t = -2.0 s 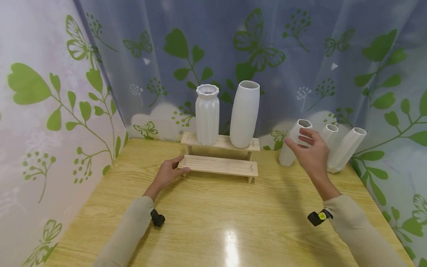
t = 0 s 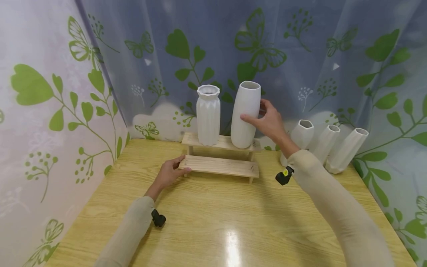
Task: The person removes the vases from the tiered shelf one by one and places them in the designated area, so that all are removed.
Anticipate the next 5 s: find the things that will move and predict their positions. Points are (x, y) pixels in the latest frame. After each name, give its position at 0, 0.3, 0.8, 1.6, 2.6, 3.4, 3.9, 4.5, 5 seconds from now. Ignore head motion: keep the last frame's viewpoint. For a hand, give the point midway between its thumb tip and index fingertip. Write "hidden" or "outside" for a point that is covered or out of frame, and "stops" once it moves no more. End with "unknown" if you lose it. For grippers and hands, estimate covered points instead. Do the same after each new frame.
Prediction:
tall smooth white vase: (246, 115) (245, 115) (246, 115) (257, 114) (281, 129) (306, 142) (327, 150) (343, 156) (349, 161)
right hand: (248, 109) (246, 110) (246, 110) (256, 109) (281, 124) (306, 138) (325, 145) (340, 152) (346, 157)

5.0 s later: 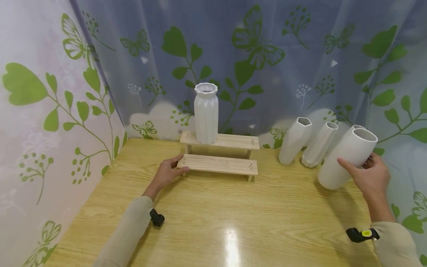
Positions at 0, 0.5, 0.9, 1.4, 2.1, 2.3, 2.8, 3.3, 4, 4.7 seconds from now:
right hand: (344, 154) (346, 159) (346, 160) (346, 160) (364, 157) (358, 155) (323, 148) (291, 137) (250, 122) (221, 113)

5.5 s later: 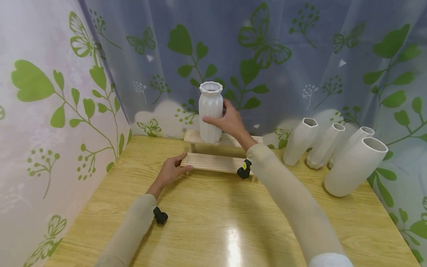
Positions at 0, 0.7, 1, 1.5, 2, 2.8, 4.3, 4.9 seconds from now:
ribbed white vase with scalloped rim: (211, 113) (211, 113) (212, 112) (222, 107) (234, 108) (259, 121) (301, 149) (311, 156)
right hand: (212, 109) (212, 109) (213, 108) (222, 103) (234, 105) (258, 117) (299, 144) (308, 152)

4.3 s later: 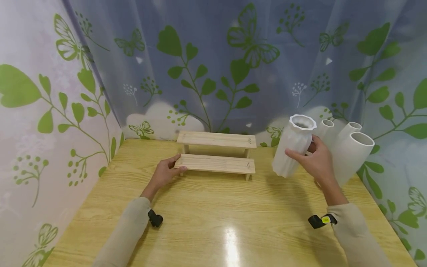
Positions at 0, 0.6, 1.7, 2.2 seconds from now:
ribbed white vase with scalloped rim: (293, 146) (302, 153) (309, 160) (308, 160)
right hand: (290, 142) (299, 149) (305, 156) (304, 156)

